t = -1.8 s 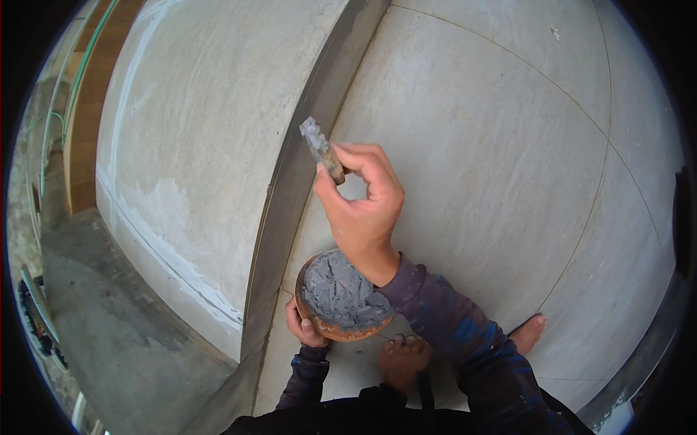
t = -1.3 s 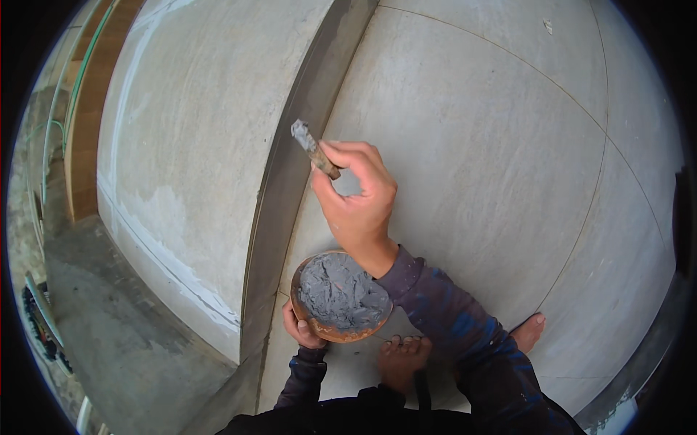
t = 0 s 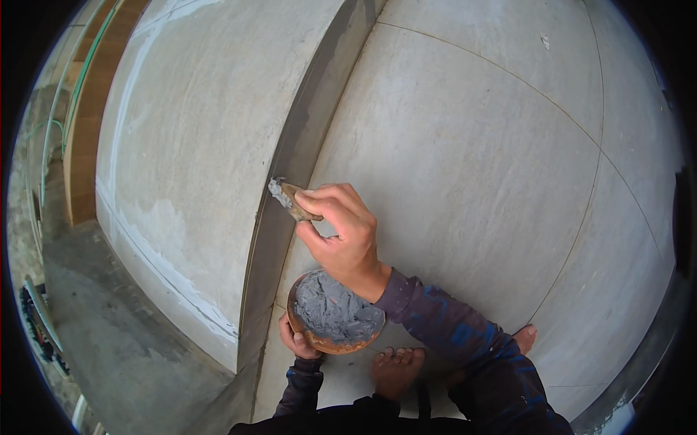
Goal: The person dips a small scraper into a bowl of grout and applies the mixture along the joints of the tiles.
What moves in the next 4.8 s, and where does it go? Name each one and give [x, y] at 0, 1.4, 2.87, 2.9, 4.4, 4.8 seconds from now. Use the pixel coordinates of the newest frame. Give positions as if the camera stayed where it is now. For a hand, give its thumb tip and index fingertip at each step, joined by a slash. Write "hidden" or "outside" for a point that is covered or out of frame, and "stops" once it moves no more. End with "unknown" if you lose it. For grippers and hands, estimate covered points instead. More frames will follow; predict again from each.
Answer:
round orange bowl of grout: [337, 310] [336, 312] [347, 295] [347, 295] [314, 323] [314, 326]
small flat grout scraper: [294, 200] [303, 175] [331, 41] [324, 38] [296, 161] [279, 267]
left hand: [295, 336]/[294, 309] [296, 336]/[296, 310] [303, 326]/[302, 296] [303, 326]/[302, 296] [283, 352]/[287, 326] [284, 355]/[288, 328]
right hand: [308, 197]/[308, 180] [315, 175]/[311, 157] [339, 38]/[332, 17] [333, 36]/[327, 15] [300, 193]/[303, 169] [290, 275]/[279, 257]

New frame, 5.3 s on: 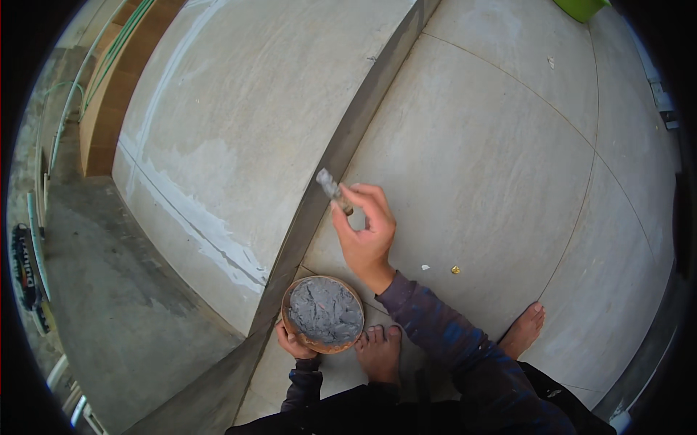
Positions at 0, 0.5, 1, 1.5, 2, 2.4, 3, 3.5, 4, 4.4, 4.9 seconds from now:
small flat grout scraper: [334, 191] [308, 239] [304, 256] [299, 263] [306, 201] [326, 233] [329, 212] [308, 249] [303, 244] [307, 243] [354, 300]
right hand: [336, 204]/[341, 184] [324, 244]/[319, 222] [310, 260]/[307, 240] [314, 267]/[304, 246] [313, 202]/[303, 175] [328, 243]/[331, 223] [326, 226]/[334, 209] [316, 257]/[315, 240] [315, 253]/[309, 231] [315, 253]/[310, 233] [360, 305]/[345, 291]

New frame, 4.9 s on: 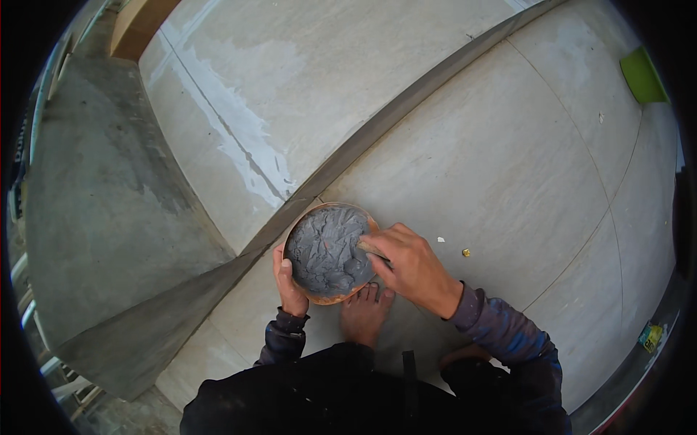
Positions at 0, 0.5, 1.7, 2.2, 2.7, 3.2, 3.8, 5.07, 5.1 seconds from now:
round orange bowl of grout: [332, 253] [333, 253] [299, 272] [300, 269] [296, 270] [292, 271] stops
small flat grout scraper: [370, 249] [355, 262] [334, 181] [312, 229] [350, 154] [369, 172] [371, 156] [307, 211] [307, 213]
left hand: [282, 259]/[294, 240] [280, 265]/[294, 248] [263, 284]/[268, 269] [263, 283]/[268, 265] [261, 284]/[268, 269] stops
right hand: [375, 257]/[365, 237] [354, 268]/[348, 258] [334, 200]/[334, 179] [316, 238]/[314, 222] [335, 175]/[339, 162] [361, 182]/[373, 170] [356, 170]/[373, 155] [315, 214]/[319, 200] [318, 213]/[324, 198]

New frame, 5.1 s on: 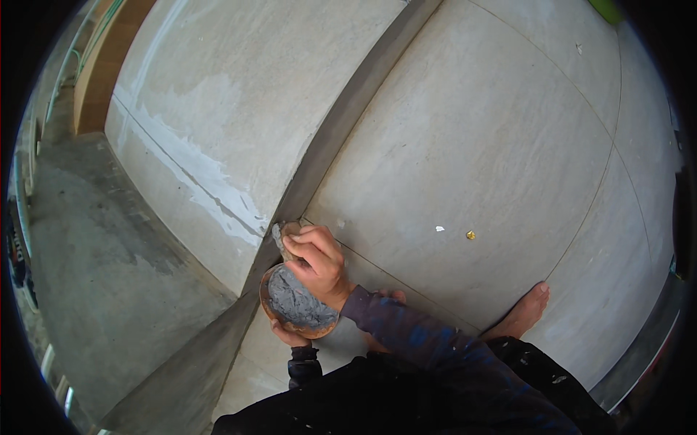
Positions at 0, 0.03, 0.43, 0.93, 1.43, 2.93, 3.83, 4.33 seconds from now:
small flat grout scraper: [286, 241] [287, 244] [316, 156] [311, 171] [341, 131] [301, 237] [296, 185] [285, 275]
right hand: [296, 242]/[294, 228] [299, 240]/[298, 225] [328, 175]/[319, 145] [313, 192]/[319, 170] [335, 164]/[342, 135] [299, 256]/[299, 232] [315, 205]/[303, 177] [297, 280]/[287, 272]

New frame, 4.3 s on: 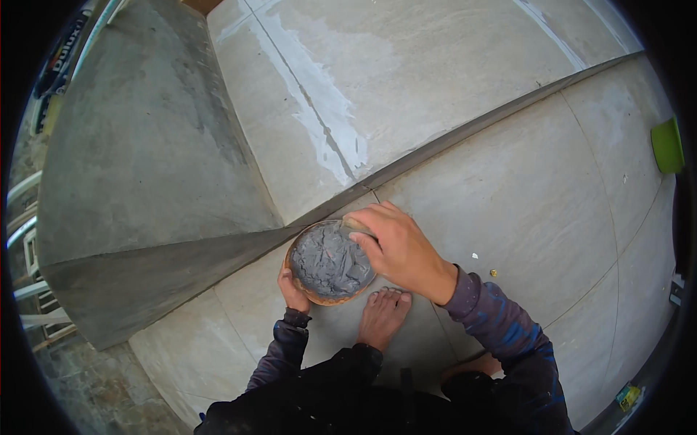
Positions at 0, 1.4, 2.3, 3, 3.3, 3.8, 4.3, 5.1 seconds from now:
round orange bowl of grout: [332, 262] [392, 265] [406, 272] stops
small flat grout scraper: [357, 225] [395, 234] [414, 177] [347, 195] [412, 178] [405, 186] [338, 208] [365, 172]
left hand: [286, 267]/[298, 249] [332, 251]/[342, 239] [295, 251]/[299, 248] stops
right hand: [365, 235]/[360, 224] [394, 241]/[395, 234] [396, 187]/[415, 180] [336, 203]/[354, 194] [394, 191]/[413, 181] [397, 202]/[413, 186] [341, 216]/[354, 205] [361, 196]/[371, 178]

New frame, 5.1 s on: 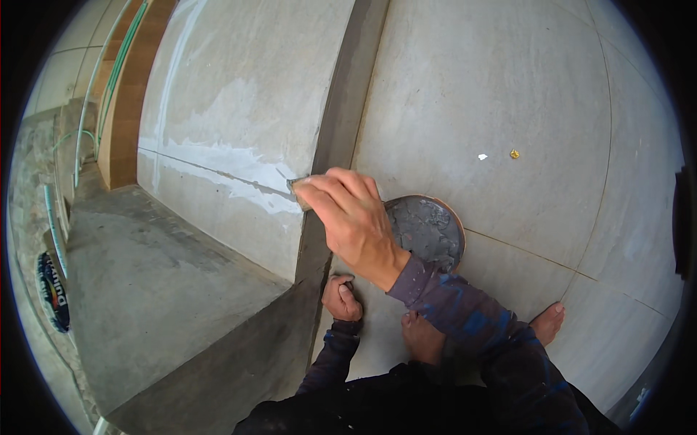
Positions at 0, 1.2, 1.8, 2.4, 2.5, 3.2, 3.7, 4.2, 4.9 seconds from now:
small flat grout scraper: [298, 190] [343, 201] [427, 169] [452, 184] stops
left hand: [342, 283]/[349, 278] [344, 282]/[352, 277] [345, 261]/[347, 246] [338, 211]/[341, 188] [339, 212]/[342, 189] [339, 200]/[342, 189] stops
right hand: [318, 209]/[306, 190] [346, 195]/[356, 176] [434, 171]/[440, 143] [460, 186]/[465, 158] stops

